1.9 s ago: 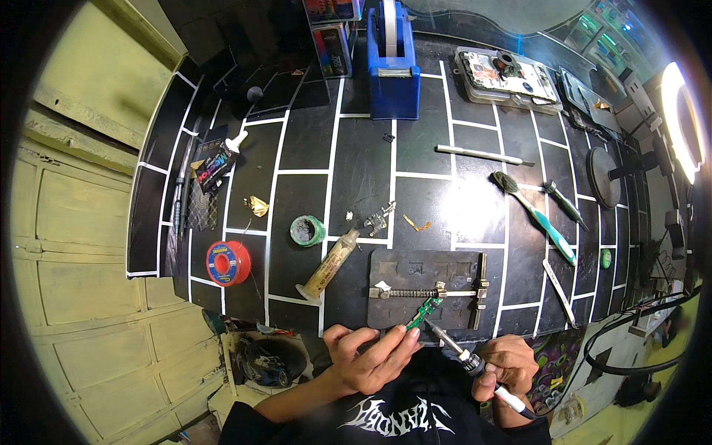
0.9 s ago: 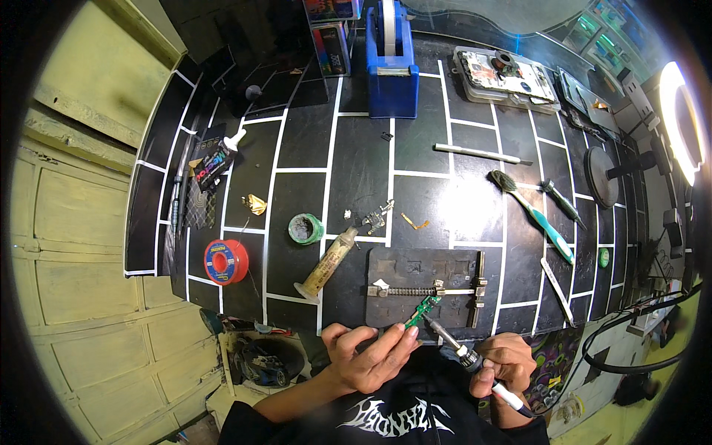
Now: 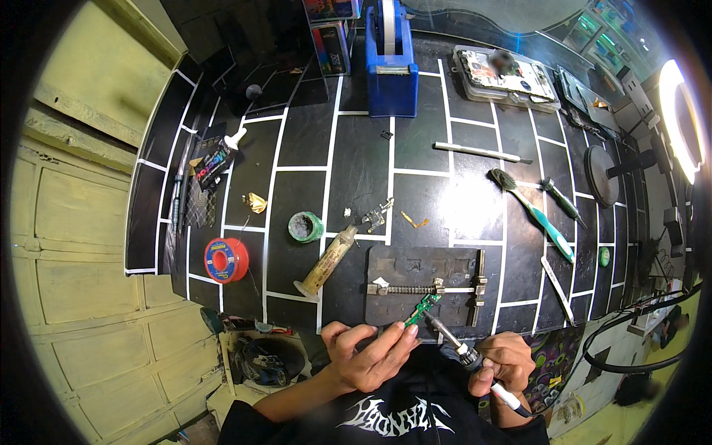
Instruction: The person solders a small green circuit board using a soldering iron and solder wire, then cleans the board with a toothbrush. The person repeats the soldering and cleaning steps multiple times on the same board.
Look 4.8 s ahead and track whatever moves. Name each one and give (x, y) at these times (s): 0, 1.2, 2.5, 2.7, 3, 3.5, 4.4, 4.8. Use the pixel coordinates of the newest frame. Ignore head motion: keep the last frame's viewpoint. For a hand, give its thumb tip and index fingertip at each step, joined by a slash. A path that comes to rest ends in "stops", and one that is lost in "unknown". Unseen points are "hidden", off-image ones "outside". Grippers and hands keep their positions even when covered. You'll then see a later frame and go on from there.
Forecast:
soldering iron with black and white handle: (469, 358) (469, 359) (470, 357) (471, 357) (471, 356) (501, 352) (517, 295) (516, 310)
yellowish flux syringe: (327, 261) (327, 261) (327, 261) (327, 261) (327, 261) (327, 261) (342, 299) (370, 314)
right hand: (489, 365)/(493, 363) (484, 362)/(494, 367) (483, 363)/(498, 363) (483, 360)/(499, 362) (484, 359)/(501, 362) (518, 356)/(522, 346) (555, 315)/(523, 314) (532, 335)/(507, 341)

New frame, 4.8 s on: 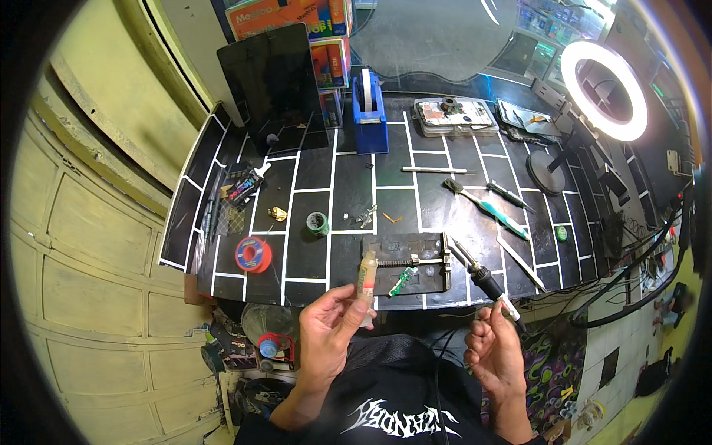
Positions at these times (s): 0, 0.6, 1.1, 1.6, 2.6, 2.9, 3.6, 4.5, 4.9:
soldering iron with black and white handle: (485, 280) (484, 280) (484, 280) (484, 280) (484, 280) (484, 280) (495, 292) (468, 307) (467, 310)
yellowish flux syringe: (366, 286) (353, 278) (392, 322) (393, 329) (365, 301) (370, 308) (376, 303) (363, 294) (364, 292)
left hand: (364, 304)/(365, 286) (354, 290)/(370, 272) (394, 337)/(402, 313) (398, 346)/(406, 321) (369, 323)/(367, 295) (370, 326)/(367, 302) (365, 318)/(370, 297) (342, 308)/(374, 286) (342, 307)/(376, 285)
right hand: (507, 300)/(487, 313) (515, 293)/(518, 284) (408, 352)/(409, 347) (405, 354)/(409, 355) (528, 271)/(534, 261) (515, 316)/(488, 316) (519, 317)/(517, 301) (499, 305)/(498, 312) (494, 304)/(491, 311)

